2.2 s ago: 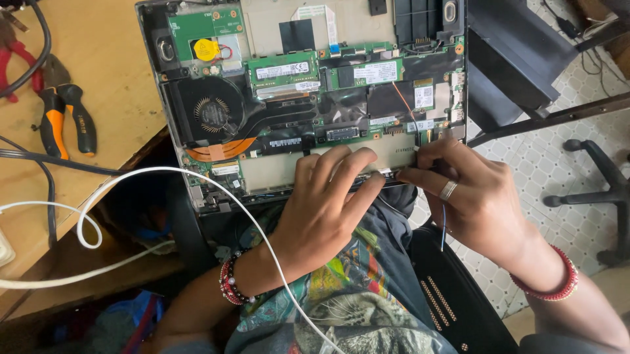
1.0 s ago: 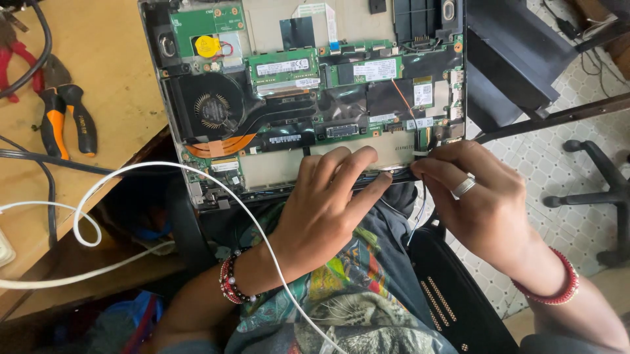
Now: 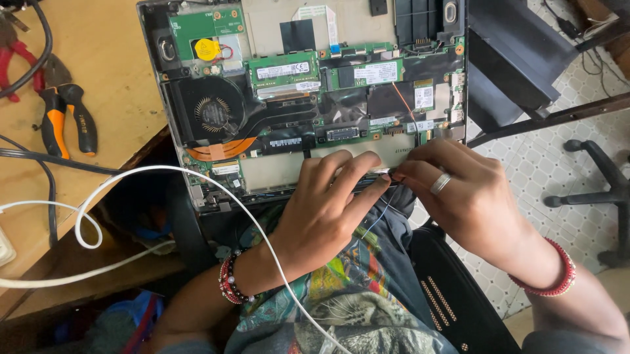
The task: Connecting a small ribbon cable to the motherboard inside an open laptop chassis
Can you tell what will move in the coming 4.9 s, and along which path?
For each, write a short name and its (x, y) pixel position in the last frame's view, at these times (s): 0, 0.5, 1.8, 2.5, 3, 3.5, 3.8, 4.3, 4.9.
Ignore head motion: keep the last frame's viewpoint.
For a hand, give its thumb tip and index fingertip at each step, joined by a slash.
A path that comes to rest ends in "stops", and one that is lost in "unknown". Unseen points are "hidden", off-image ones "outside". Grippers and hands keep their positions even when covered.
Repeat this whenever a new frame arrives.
thin blue and white antenna wires: (387, 205) (389, 211) (416, 224) (412, 222) (434, 225) (429, 227) (427, 223) (433, 241) (432, 241)
right hand: (400, 177)/(404, 172) (404, 170)/(409, 186) (409, 170)/(420, 176) (408, 161)/(423, 172) (409, 162)/(420, 170) (421, 178)/(400, 175) (424, 180)/(402, 175) (419, 181)/(400, 170) (434, 196)/(404, 169)

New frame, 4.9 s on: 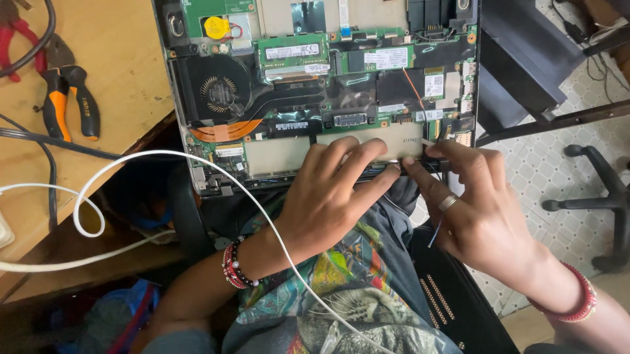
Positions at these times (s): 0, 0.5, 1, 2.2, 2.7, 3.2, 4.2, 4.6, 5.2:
thin blue and white antenna wires: (435, 234) (436, 217) (459, 208) (457, 203) (449, 198) (428, 189) (403, 185) (413, 188) (451, 185)
left hand: (379, 168)/(391, 166) (379, 170)/(396, 169) (374, 166)/(391, 171) (373, 171)/(398, 171) (382, 173)/(400, 168) (378, 167)/(397, 170) (380, 170)/(397, 170) (381, 168)/(405, 163) (380, 166)/(405, 163)
right hand: (437, 189)/(409, 160) (430, 179)/(430, 173) (433, 171)/(437, 165) (431, 171)/(431, 165) (427, 170)/(426, 166) (426, 170)/(423, 163) (415, 162)/(415, 160) (432, 167)/(428, 152) (433, 157)/(433, 152)

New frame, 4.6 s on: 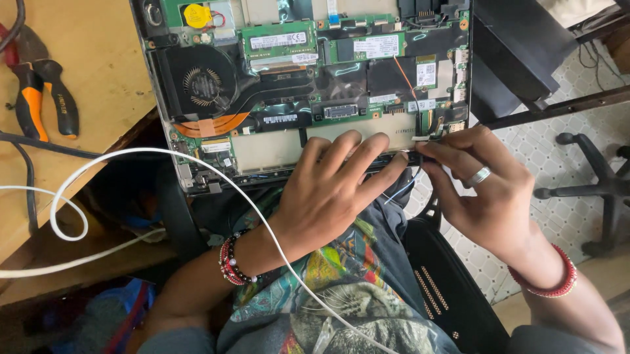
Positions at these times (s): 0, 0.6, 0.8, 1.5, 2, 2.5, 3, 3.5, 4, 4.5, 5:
thin blue and white antenna wires: (408, 182) (447, 177) (466, 170) (461, 166) (430, 145) (444, 139) (462, 150) (471, 166) (458, 171) (441, 172) (423, 154)
right hand: (428, 160)/(423, 144) (429, 149)/(428, 144) (433, 144)/(433, 144) (434, 151)/(431, 152) (426, 150)/(430, 153) (429, 146)/(439, 142) (441, 143)/(447, 142) (437, 155)/(445, 149) (437, 158)/(441, 148) (431, 157)/(431, 152) (425, 145)/(429, 145)

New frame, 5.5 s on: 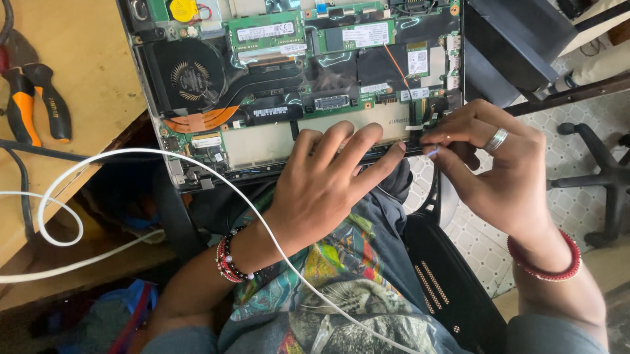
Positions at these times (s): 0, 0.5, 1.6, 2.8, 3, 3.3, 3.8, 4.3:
thin blue and white antenna wires: (431, 152) (453, 159) (421, 109) (416, 113) (416, 113) (416, 113) (408, 118) (413, 118)
small black ribbon cable with white tag: (415, 130) (415, 130) (415, 130) (432, 122) (431, 122) (423, 126) stops
left hand: (364, 153)/(397, 145) (364, 154)/(401, 144) (365, 150)/(414, 139) stops
right hand: (429, 143)/(426, 141) (435, 140)/(429, 146) (416, 125)/(430, 127) (437, 119)/(442, 120) (436, 122)/(440, 126) (423, 125)/(428, 125) (423, 122)/(426, 117) (431, 112)/(436, 115)

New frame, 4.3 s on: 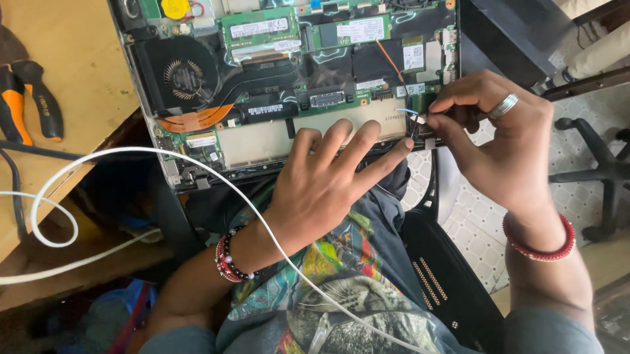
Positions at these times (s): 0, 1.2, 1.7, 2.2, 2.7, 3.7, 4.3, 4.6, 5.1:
small black ribbon cable with white tag: (419, 120) (414, 120) (414, 121) (421, 133) (419, 141) (421, 135) (421, 129) stops
right hand: (428, 109)/(433, 113) (434, 110)/(431, 101) (431, 111)/(431, 108) (423, 133)/(435, 143) (434, 140)/(440, 159) (425, 147)/(440, 137) (437, 121)/(435, 129) (428, 121)/(432, 124) (414, 116)/(417, 93)

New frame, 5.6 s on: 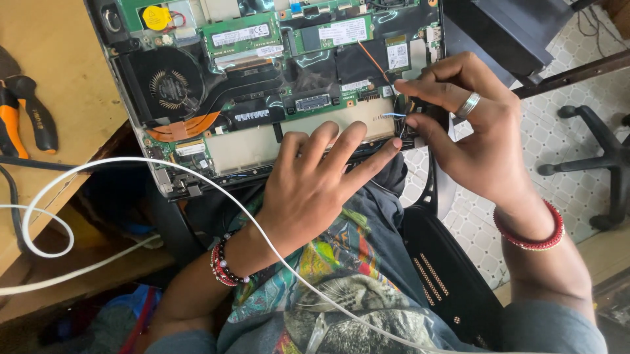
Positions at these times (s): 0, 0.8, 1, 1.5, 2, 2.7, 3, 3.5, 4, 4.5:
open laptop chassis: (276, 66) (276, 67) (276, 68) (276, 66) (276, 66) (277, 65) (277, 64) (278, 65) (289, 90) (298, 66)
thin blue and white antenna wires: (397, 116) (389, 108) (393, 119) (396, 115) (396, 111) (397, 111) (399, 108) (401, 105) (391, 83) (397, 67)
small black ribbon cable with white tag: (405, 128) (402, 126) (403, 126) (403, 122) (403, 117) (397, 119) (397, 116) (397, 116) (397, 110) (397, 110)
left hand: (346, 147)/(400, 138) (346, 149)/(399, 139) (349, 151)/(399, 141) (349, 149)/(400, 139) (344, 145)/(399, 137) (347, 148)/(400, 138) (345, 146)/(401, 136) (346, 146)/(402, 136) (348, 141)/(405, 134) (342, 115)/(411, 105)
right hand: (405, 109)/(401, 83) (401, 110)/(417, 108) (402, 113)/(413, 112) (407, 102)/(417, 101) (420, 100)/(419, 107) (405, 105)/(401, 108) (405, 109)/(401, 106) (412, 105)/(401, 107) (418, 112)/(405, 89) (434, 68)/(454, 39)

